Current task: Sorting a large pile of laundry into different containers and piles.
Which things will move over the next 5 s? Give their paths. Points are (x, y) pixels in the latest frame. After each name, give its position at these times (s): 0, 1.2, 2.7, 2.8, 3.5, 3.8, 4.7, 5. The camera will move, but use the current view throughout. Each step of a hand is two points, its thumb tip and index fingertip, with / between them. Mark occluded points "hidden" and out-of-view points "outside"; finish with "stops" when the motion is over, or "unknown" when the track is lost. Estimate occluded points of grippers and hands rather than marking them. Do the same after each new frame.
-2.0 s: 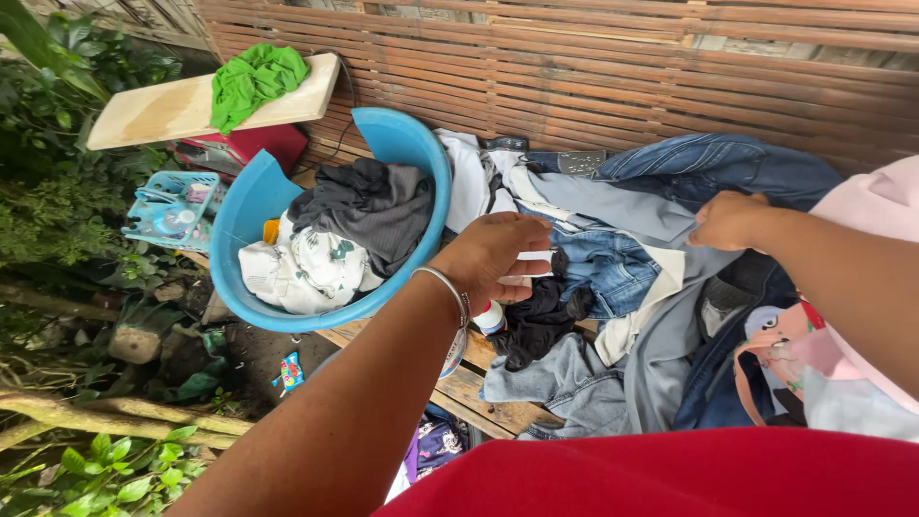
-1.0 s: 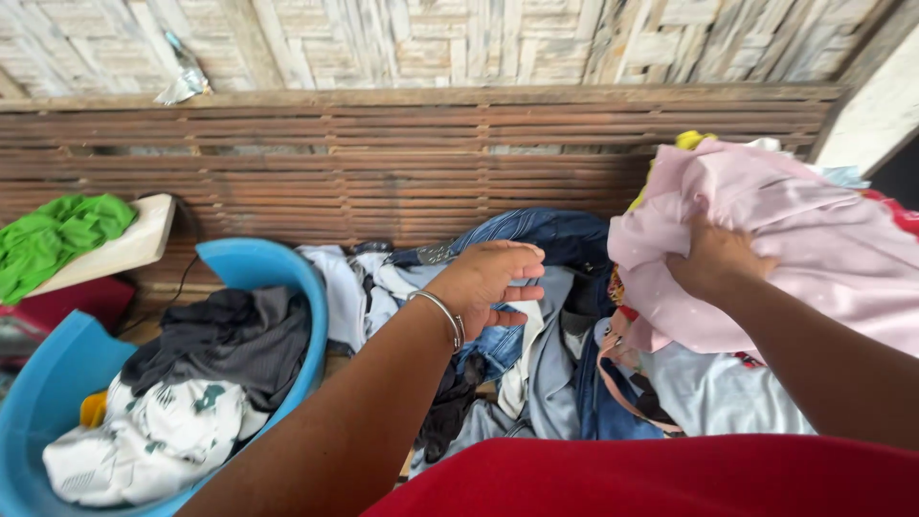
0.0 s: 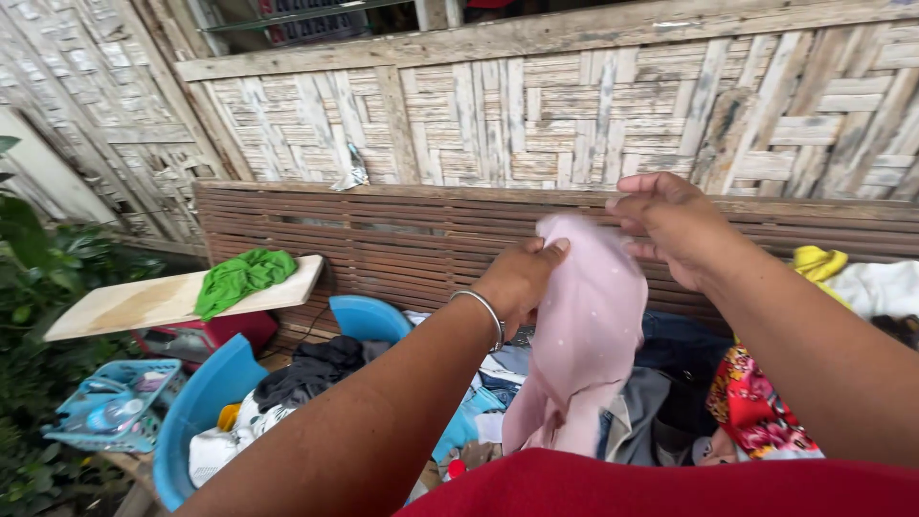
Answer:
pink polka-dot garment: (582, 330) (522, 335) (577, 308) (555, 323) (535, 259) (508, 250) (549, 319) (563, 322)
left hand: (567, 243)/(569, 253) (498, 215)/(505, 217) (484, 273)/(480, 281) (493, 255)/(503, 268) (452, 125)/(504, 122) (391, 135)/(436, 123) (469, 193)/(486, 223) (566, 312)/(550, 312)
right hand: (615, 209)/(622, 190) (555, 215)/(548, 204) (671, 124)/(659, 129) (655, 166)/(660, 155) (534, 282)/(514, 294) (577, 210)/(565, 227) (583, 222)/(555, 241) (596, 182)/(560, 184)

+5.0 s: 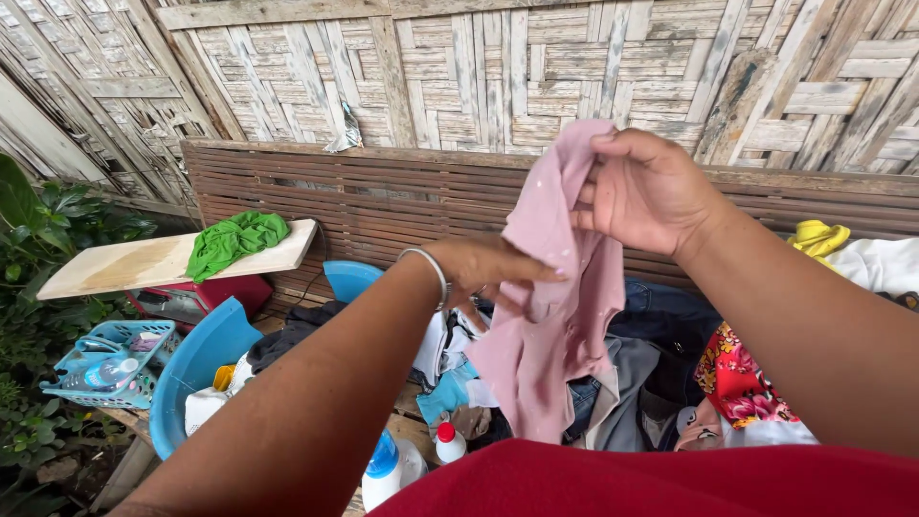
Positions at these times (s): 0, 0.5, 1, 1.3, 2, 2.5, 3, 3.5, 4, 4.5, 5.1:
pink polka-dot garment: (557, 287) (561, 257) (521, 265) (525, 278) (540, 263) (397, 243) (236, 325) (304, 357) stops
red floral garment: (747, 381) (747, 381) (747, 381) (747, 381) (747, 381) (747, 381) (747, 381) (747, 381) (747, 381) (747, 381) outside
left hand: (561, 278)/(544, 278) (448, 119)/(524, 153) (370, 88)/(401, 89) (461, 125)/(495, 128) (512, 299)/(497, 300) (293, 148)/(303, 129) (329, 237)/(336, 243) (635, 358)/(626, 346) (874, 359)/(858, 344) outside outside
right hand: (598, 141)/(560, 143) (567, 177)/(545, 147) (657, 289)/(630, 285) (552, 225)/(561, 179) (598, 90)/(567, 101) (553, 218)/(543, 217) (554, 268)/(545, 266) (723, 319)/(709, 315) outside outside outside

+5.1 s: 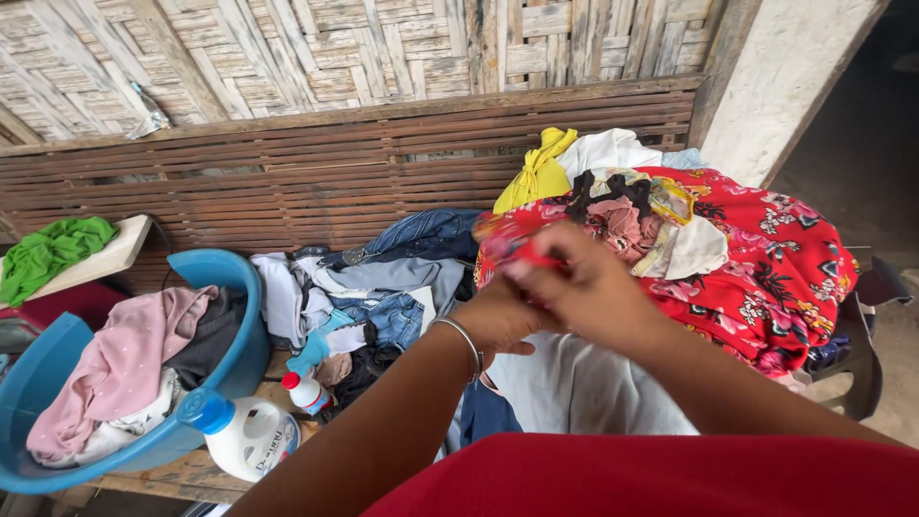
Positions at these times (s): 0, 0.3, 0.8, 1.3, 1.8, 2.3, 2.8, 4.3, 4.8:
red floral garment: (704, 273) (722, 286) outside stops
salmon pink striped shorts: (620, 225) (619, 226) (618, 228) (599, 200) (509, 265) (329, 342) outside hidden hidden
pale yellow printed underwear: (686, 248) (686, 248) (665, 253) (672, 248) (665, 221) (523, 268) (388, 352) outside outside
yellow floral garment: (653, 194) (653, 194) (653, 194) (653, 194) (653, 194) (653, 194) (653, 194) (653, 194) (587, 257)
left hand: (567, 308)/(555, 272) (540, 266)/(538, 259) (522, 226)/(492, 202) (557, 191)/(553, 183) (377, 187)/(387, 190) (95, 311)/(111, 305) outside (238, 349)/(242, 339) (356, 368)/(371, 348)
right hand: (518, 271)/(534, 269) (548, 254)/(558, 236) (666, 226)/(670, 207) (689, 229)/(697, 205) (739, 189)/(696, 190) (605, 206)/(572, 200) (436, 229)/(420, 241) (379, 340)/(381, 323) (597, 289)/(583, 268)

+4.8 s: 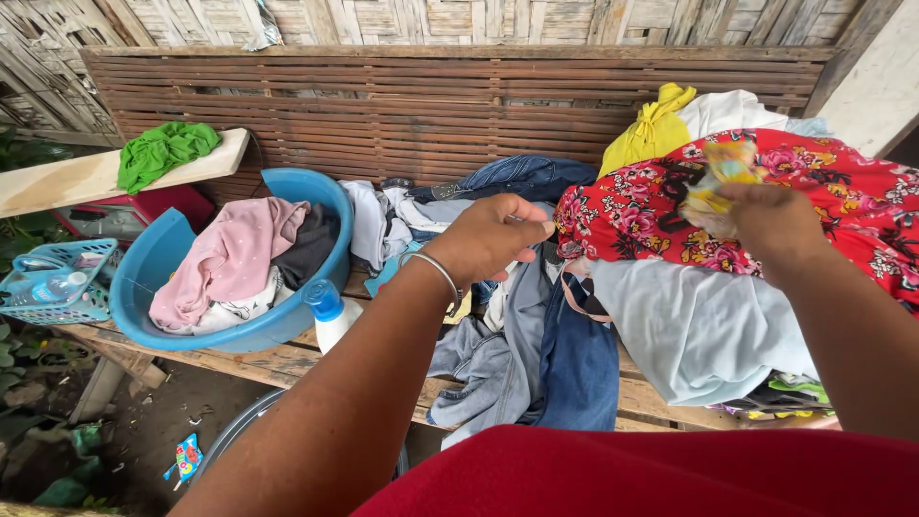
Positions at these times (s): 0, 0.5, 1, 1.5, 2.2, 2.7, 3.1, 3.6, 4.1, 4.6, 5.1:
yellow floral garment: (721, 184) (539, 211) (472, 245) (488, 266) (470, 288) (403, 269) (373, 211) (351, 269) (313, 331) (261, 397) outside
left hand: (548, 227)/(543, 222) (528, 148)/(509, 157) (447, 107)/(431, 137) (386, 203)/(374, 225) (386, 300)/(353, 290) (370, 182)/(418, 202) (244, 121)/(321, 105) (186, 247)/(246, 240) (166, 394)/(175, 410) (55, 432)/(77, 432) (234, 302)/(248, 301)
right hand: (733, 210)/(717, 193) (596, 163)/(591, 149) (489, 192)/(476, 163) (559, 148)/(569, 138) (573, 200)/(563, 189) (471, 219)/(461, 220) (388, 287)/(394, 233) (398, 182)/(344, 213) (268, 298)/(266, 297) (146, 340)/(127, 321) (309, 298)/(301, 289)

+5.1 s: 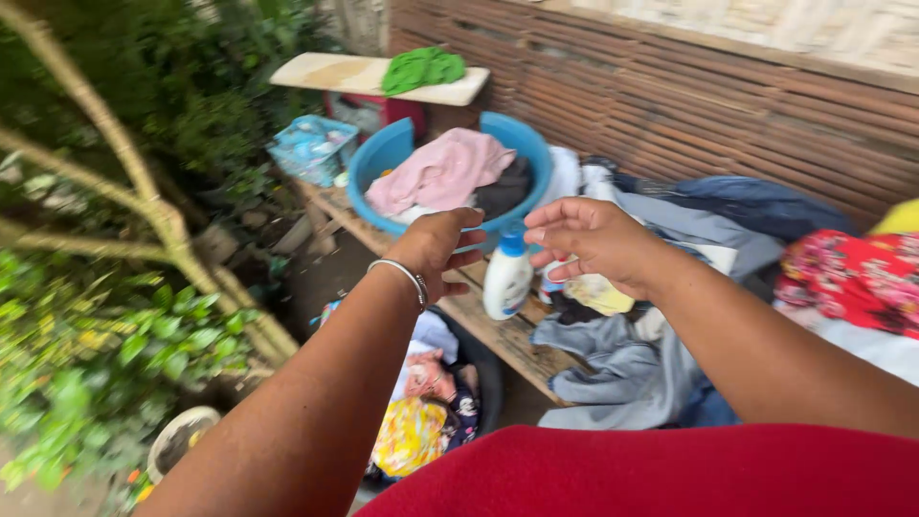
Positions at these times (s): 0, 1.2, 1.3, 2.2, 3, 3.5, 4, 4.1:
red floral garment: (854, 280) outside outside (632, 270) (366, 288) (410, 346) stops
left hand: (481, 214)/(483, 218) outside outside (572, 154)/(565, 146) (353, 241)/(319, 218) (424, 183)/(418, 190) (706, 187)/(693, 187) (744, 194)/(728, 195)
right hand: (543, 237)/(531, 227) outside outside (724, 216)/(706, 185) (509, 239)/(498, 227) (587, 246)/(573, 241) (781, 253)/(762, 246) (814, 271)/(801, 259)

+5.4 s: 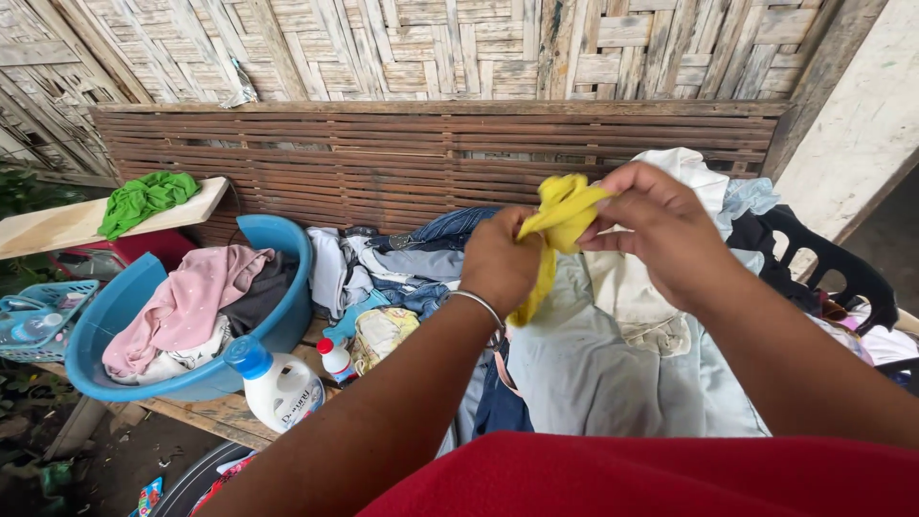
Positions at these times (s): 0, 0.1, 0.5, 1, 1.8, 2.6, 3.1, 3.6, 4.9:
plain yellow shirt: (553, 230) (557, 231) (536, 284) (453, 332) (367, 384) (372, 346) (381, 362) (342, 354) (104, 453)
left hand: (548, 230)/(542, 218) (534, 220)/(531, 214) (512, 182)/(533, 197) (378, 197)/(421, 216) (280, 413)/(317, 412) (258, 313)/(316, 333) (257, 362)/(317, 349) (222, 289)/(277, 297) outside/(3, 363)
right hand: (605, 200)/(598, 195) (631, 186)/(627, 179) (590, 200)/(583, 190) (447, 282)/(433, 267) (345, 280)/(351, 263) (335, 304)/(315, 296) (325, 311)/(303, 311) (304, 284)/(278, 297) (246, 391)/(258, 369)

